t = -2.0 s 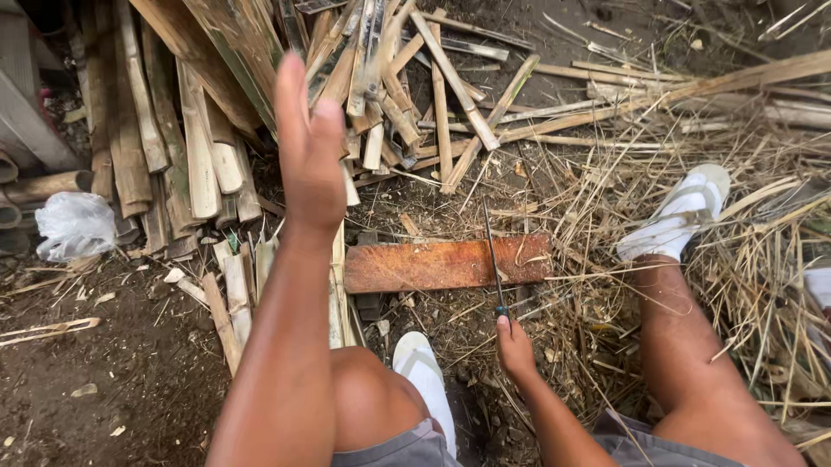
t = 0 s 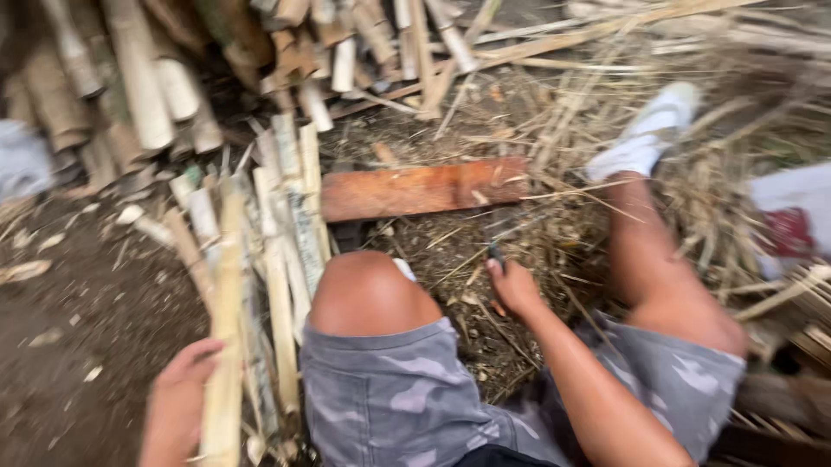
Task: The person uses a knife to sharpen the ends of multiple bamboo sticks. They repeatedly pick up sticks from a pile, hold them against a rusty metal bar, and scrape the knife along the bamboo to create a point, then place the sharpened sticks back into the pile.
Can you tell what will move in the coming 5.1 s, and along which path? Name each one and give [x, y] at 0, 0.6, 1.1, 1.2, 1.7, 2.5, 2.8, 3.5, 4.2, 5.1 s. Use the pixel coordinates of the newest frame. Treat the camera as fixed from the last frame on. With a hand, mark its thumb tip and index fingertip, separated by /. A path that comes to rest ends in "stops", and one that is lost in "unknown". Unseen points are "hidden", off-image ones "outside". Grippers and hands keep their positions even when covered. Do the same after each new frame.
long knife with black and teal handle: [492, 240] [565, 238] [641, 162] [647, 174] [516, 198] [470, 140] [445, 165] [438, 173] [452, 174] [455, 172]
green-backed bamboo slat with yellow streak: [226, 331] [24, 153] [248, 55] [329, 59] [505, 62] [485, 17] [439, 18] [436, 118] [410, 100] [403, 78]
left hand: [213, 367]/[219, 352] [115, 157]/[77, 135] [346, 119]/[334, 84] [385, 111]/[377, 82] outside outside outside [337, 29]/[304, 52] [298, 19]/[287, 39] outside
right hand: [494, 264]/[508, 275] [618, 242]/[624, 232] [694, 175]/[707, 168] [682, 186]/[719, 192] [547, 282]/[540, 290] [489, 223]/[501, 216] [488, 242]/[498, 225] [481, 263]/[490, 245] [477, 227]/[493, 227] [471, 212]/[485, 213]

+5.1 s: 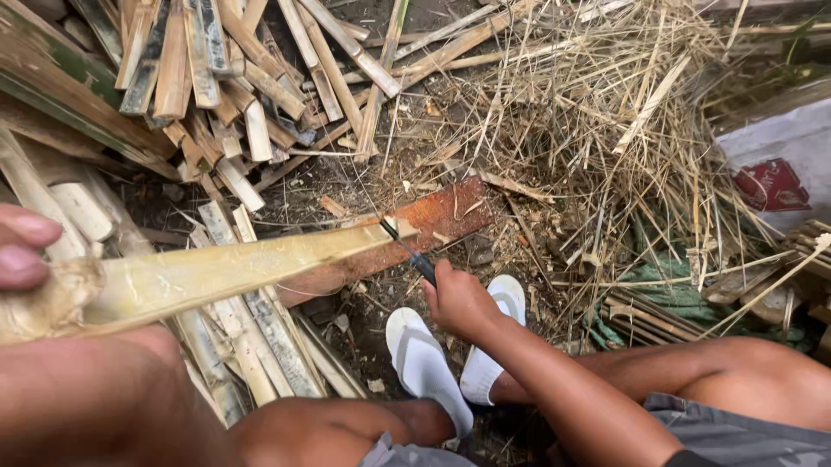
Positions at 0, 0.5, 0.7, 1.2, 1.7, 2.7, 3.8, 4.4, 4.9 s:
long knife with black and teal handle: [395, 237] [413, 235] [442, 259] [305, 235] [441, 259] [410, 250] [309, 244] [420, 252] [353, 271]
green-backed bamboo slat with yellow streak: [201, 275] [185, 277] [183, 268] [142, 250] [148, 277] [195, 253] [150, 250] [124, 276] [98, 251]
left hand: outside/[15, 233] outside outside outside outside outside outside outside outside
right hand: [423, 278]/[440, 273] [440, 287]/[450, 274] [461, 300]/[476, 291] [379, 330]/[388, 310] [458, 300]/[476, 304] [436, 308]/[450, 313] [416, 334]/[417, 318] [431, 292]/[443, 295] [410, 326]/[416, 313]

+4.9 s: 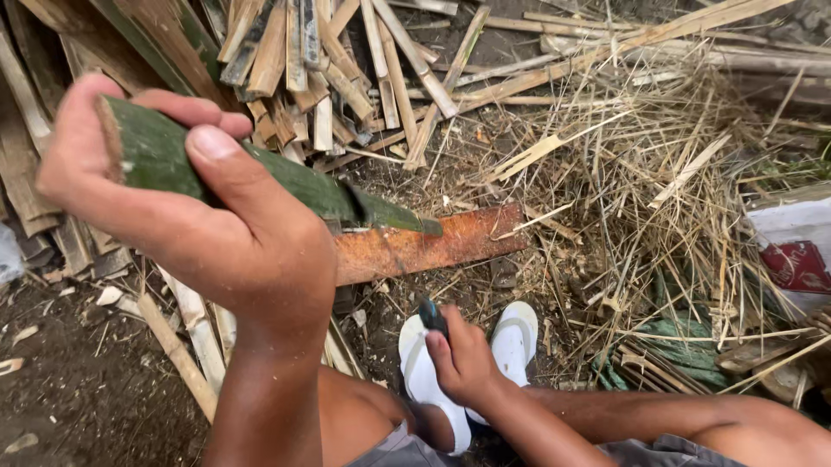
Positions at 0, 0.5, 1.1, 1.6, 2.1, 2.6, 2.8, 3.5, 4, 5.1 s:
long knife with black and teal handle: [396, 266] [436, 278] [473, 271] [548, 242] [521, 255] [509, 272] [482, 270] [433, 244] [462, 242] [420, 244]
green-backed bamboo slat with yellow streak: [299, 184] [266, 183] [245, 221] [335, 327] [299, 167] [321, 152] [366, 206] [350, 230] [346, 228] [350, 202]
left hand: [193, 158]/[128, 118] [220, 164]/[114, 114] [121, 188]/[26, 167] [270, 371]/[250, 370] [292, 243]/[289, 226] [400, 176]/[396, 153] [173, 107]/[227, 111] [156, 221]/[214, 235] [149, 220]/[204, 248] [119, 196]/[240, 173]
right hand: [440, 328]/[444, 319] [442, 319]/[448, 321] [496, 313]/[498, 327] [549, 288]/[531, 305] [527, 316]/[516, 334] [507, 330]/[523, 325] [490, 332]/[504, 310] [449, 297]/[462, 290] [468, 283]/[482, 281] [451, 304]/[464, 291]

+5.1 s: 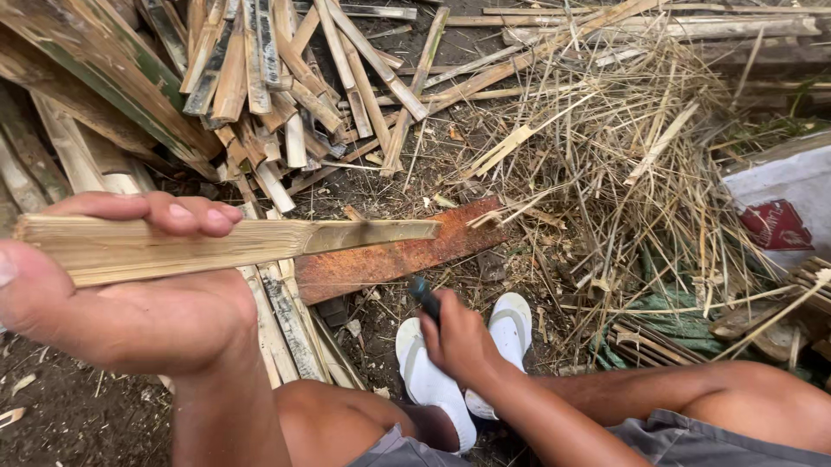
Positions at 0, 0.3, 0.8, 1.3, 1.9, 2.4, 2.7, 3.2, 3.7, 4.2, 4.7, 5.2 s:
long knife with black and teal handle: [390, 257] [448, 249] [438, 253] [418, 262] [409, 252] [356, 225] [416, 242] [414, 251] [431, 252] [454, 254] [525, 244] [461, 249]
green-backed bamboo slat with yellow streak: [266, 243] [254, 212] [299, 198] [288, 213] [281, 195] [261, 206] [260, 215] [248, 223] [243, 243] [247, 33] [340, 72] [340, 72]
left hand: outside/[142, 235] outside/[64, 188] [28, 187]/[185, 187] [170, 253]/[208, 206] [126, 162]/[167, 165] [26, 162]/[100, 173] outside/[91, 176] outside/[57, 187] outside/[31, 202] [190, 67]/[84, 7] [220, 356]/[208, 352] [320, 429]/[309, 438]
right hand: [429, 312]/[441, 297] [465, 301]/[478, 296] [453, 309]/[466, 303] [443, 326]/[452, 308] [441, 319]/[450, 298] [425, 306]/[435, 291] [432, 292]/[446, 286] [426, 297]/[441, 289] [437, 291]/[451, 289] [469, 311]/[482, 310] [519, 266]/[526, 281] [481, 302]/[492, 313]

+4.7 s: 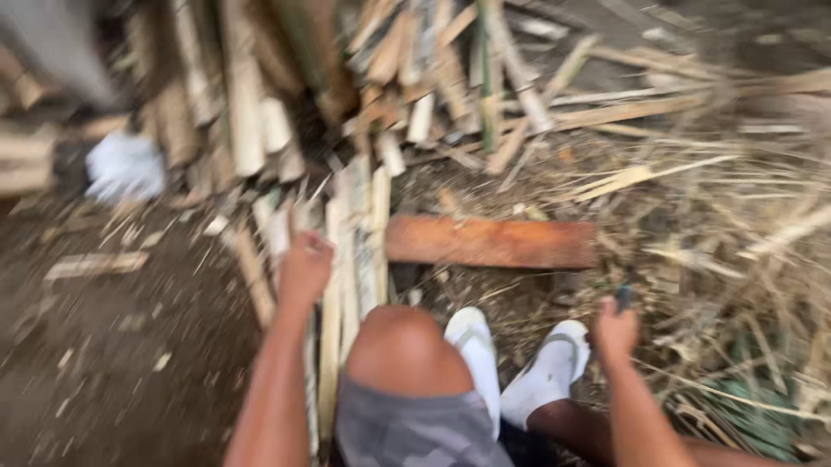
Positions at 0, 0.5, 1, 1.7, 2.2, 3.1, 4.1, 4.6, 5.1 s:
long knife with black and teal handle: [625, 279] [561, 255] [563, 263] [591, 255] [557, 237] [497, 207] [539, 234] [549, 241] [470, 134]
brown dry bamboo slat with pale inner face: hidden hidden [271, 243] [538, 141] [640, 190] [590, 156] [498, 119] [467, 114] [476, 103]
left hand: [327, 252]/[318, 245] [366, 353]/[354, 357] [262, 265]/[286, 222] [538, 86]/[496, 27] [574, 113]/[601, 131] [479, 50]/[505, 84] [398, 8]/[427, 37] [349, 20]/[382, 41] [362, 15]/[401, 33]
right hand: [608, 297]/[608, 314] [559, 312]/[565, 327] [558, 316]/[567, 330] [587, 354]/[609, 329] [560, 342]/[577, 317] [542, 316]/[556, 302] [540, 290]/[552, 290] [537, 290]/[550, 293] [528, 309]/[551, 284]

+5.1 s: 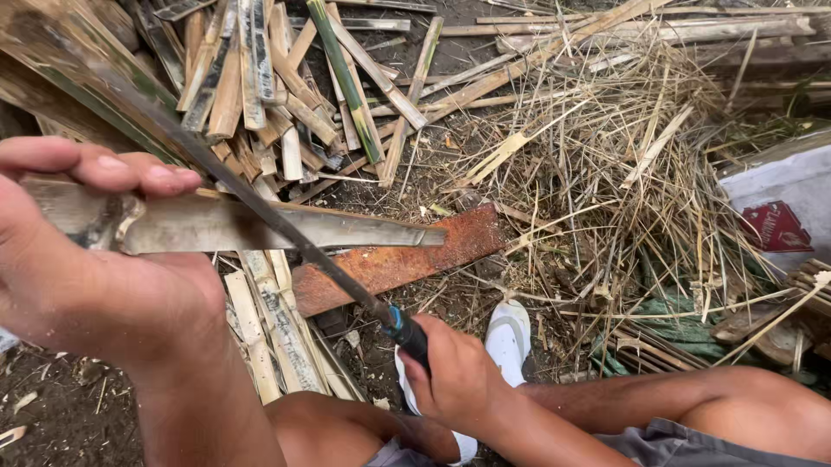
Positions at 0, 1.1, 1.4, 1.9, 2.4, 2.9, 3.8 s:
long knife with black and teal handle: [279, 227] [388, 290] [416, 254] [439, 274] [448, 270] [381, 259] [395, 267]
brown dry bamboo slat with pale inner face: [234, 223] [246, 239] [264, 247] [260, 234] [282, 219] [288, 221] [251, 239]
left hand: [30, 215]/[97, 206] outside/[102, 208] [2, 220]/[107, 226] [27, 225]/[87, 193] [83, 212]/[131, 213] [91, 185]/[111, 220] [61, 203]/[127, 207]
right hand: [413, 360]/[422, 327] [456, 372]/[463, 344] [456, 331]/[465, 311] [459, 332]/[472, 322] [470, 312]/[485, 310] [428, 340]/[440, 314] [430, 325]/[442, 310]

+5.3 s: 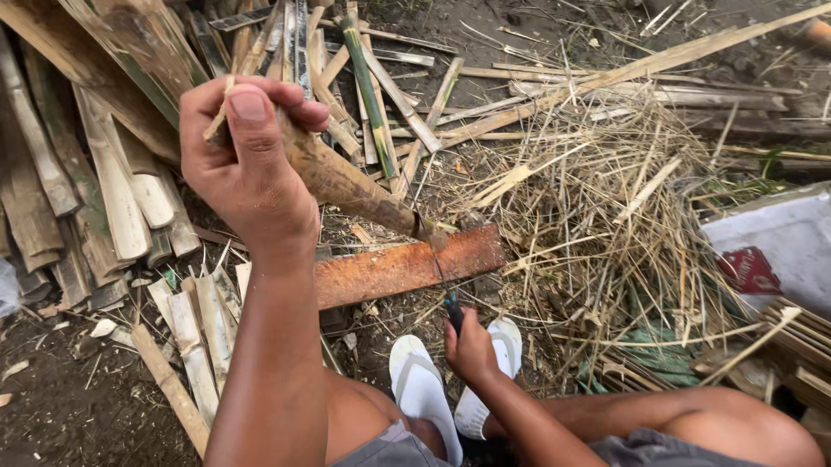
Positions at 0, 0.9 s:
long knife with black and teal handle: [439, 270] [468, 278]
brown dry bamboo slat with pale inner face: [340, 182] [349, 41]
left hand: [245, 106]/[265, 98] [343, 158]/[329, 150]
right hand: [451, 325]/[463, 317] [475, 323]/[478, 339]

